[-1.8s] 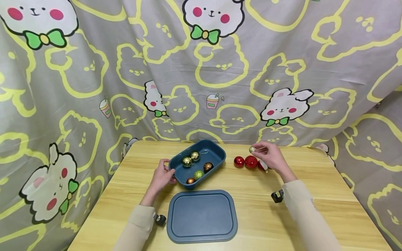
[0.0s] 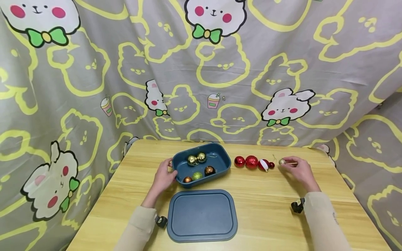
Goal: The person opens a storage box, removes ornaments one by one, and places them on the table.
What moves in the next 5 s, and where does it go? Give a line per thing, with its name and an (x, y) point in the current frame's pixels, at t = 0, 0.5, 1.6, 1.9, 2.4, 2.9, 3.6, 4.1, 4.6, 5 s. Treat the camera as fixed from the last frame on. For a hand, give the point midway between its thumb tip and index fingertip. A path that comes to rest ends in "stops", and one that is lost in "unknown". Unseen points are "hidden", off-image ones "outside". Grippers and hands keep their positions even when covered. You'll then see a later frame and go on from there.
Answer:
right hand: (283, 162) (282, 165) (279, 166) (280, 166) (280, 167) (282, 166) (278, 155) (260, 152) (239, 153) (221, 160)

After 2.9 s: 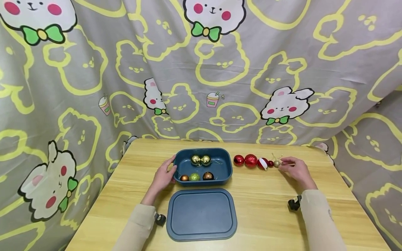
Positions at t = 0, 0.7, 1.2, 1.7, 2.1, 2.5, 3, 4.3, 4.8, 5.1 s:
shiny bronze ornament: (208, 176) (208, 176) (208, 176) (208, 176) (208, 176) (208, 176) (207, 178) (209, 172) (215, 166) (221, 164)
right hand: (281, 165) (277, 154) (259, 150) (238, 152) (221, 159) (208, 170) (204, 178) (206, 174) (215, 166) (221, 164)

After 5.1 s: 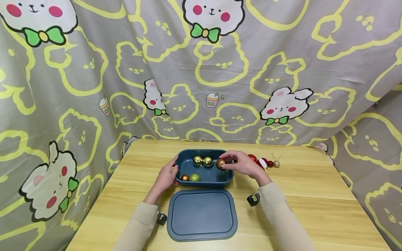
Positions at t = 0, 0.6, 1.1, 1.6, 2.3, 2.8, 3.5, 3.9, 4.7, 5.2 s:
shiny bronze ornament: (221, 164) (235, 161) (239, 165) (239, 171) stops
right hand: (221, 164) (236, 161) (241, 166) (241, 170) (239, 172) (239, 172) (241, 164) (233, 159) (209, 157) (207, 158)

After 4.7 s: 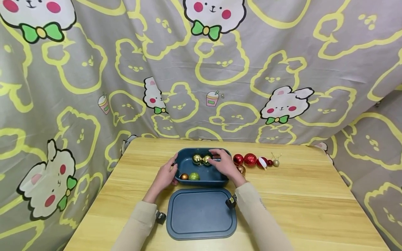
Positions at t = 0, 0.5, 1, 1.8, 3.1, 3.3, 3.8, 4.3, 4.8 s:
shiny gold ornament: (207, 160) (207, 160) (207, 162) (207, 161) (209, 156) (211, 155) (217, 154) (230, 154) (243, 156)
right hand: (208, 156) (206, 157) (206, 161) (206, 161) (208, 155) (210, 154) (217, 153) (231, 154) (244, 156)

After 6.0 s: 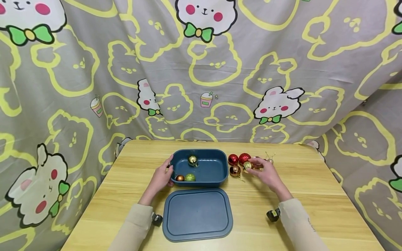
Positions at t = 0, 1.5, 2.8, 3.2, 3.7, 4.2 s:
right hand: (249, 166) (248, 171) (252, 162) (239, 158) (212, 159) (192, 166)

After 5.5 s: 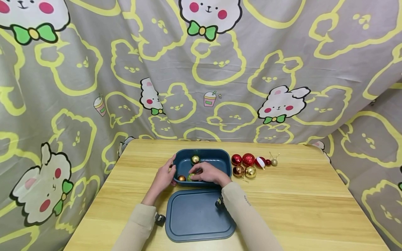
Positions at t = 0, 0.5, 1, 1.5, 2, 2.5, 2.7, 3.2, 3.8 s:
green glitter ornament: (192, 177) (192, 176) (193, 174) (193, 170) (195, 168) (202, 165) (204, 164) (215, 163) (228, 162)
right hand: (189, 177) (189, 177) (190, 172) (190, 169) (194, 165) (201, 163) (203, 163) (214, 160) (229, 160)

